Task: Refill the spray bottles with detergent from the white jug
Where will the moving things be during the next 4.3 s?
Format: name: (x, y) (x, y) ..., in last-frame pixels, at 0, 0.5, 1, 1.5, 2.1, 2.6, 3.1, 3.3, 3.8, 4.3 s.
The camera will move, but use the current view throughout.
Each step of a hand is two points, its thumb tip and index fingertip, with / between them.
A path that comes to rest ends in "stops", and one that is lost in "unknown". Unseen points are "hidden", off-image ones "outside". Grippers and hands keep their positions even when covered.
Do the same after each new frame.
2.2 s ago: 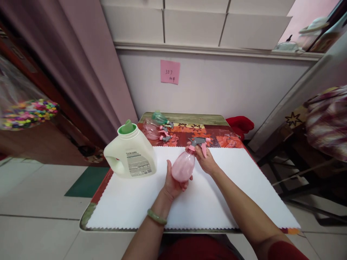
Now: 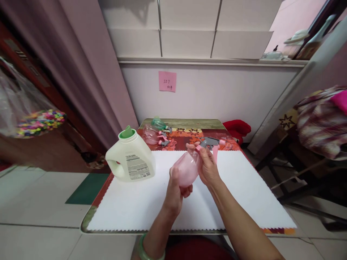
filled pink spray bottle: (187, 167) (190, 168) (193, 170) (191, 165) (208, 156) (225, 132) (218, 131) stops
empty clear pink spray bottle: (152, 139) (152, 139) (152, 139) (152, 139) (152, 139) (152, 139) (152, 139) (152, 139) (152, 141) (176, 150)
left hand: (175, 166)/(185, 167) (192, 181)/(185, 176) (185, 172)/(189, 163) (175, 167)/(187, 163) (190, 164)/(190, 168) (193, 175)/(188, 166) (194, 180)/(187, 168) (194, 179)/(187, 167) (195, 182)/(187, 167) (192, 173)/(174, 158)
right hand: (202, 148)/(197, 146) (204, 146)/(199, 148) (206, 148)/(198, 146) (197, 157)/(193, 143) (204, 165)/(200, 151) (220, 135)/(228, 132) (208, 138)/(210, 136) (179, 143)/(179, 144) (158, 145)/(159, 143) (187, 148)/(192, 145)

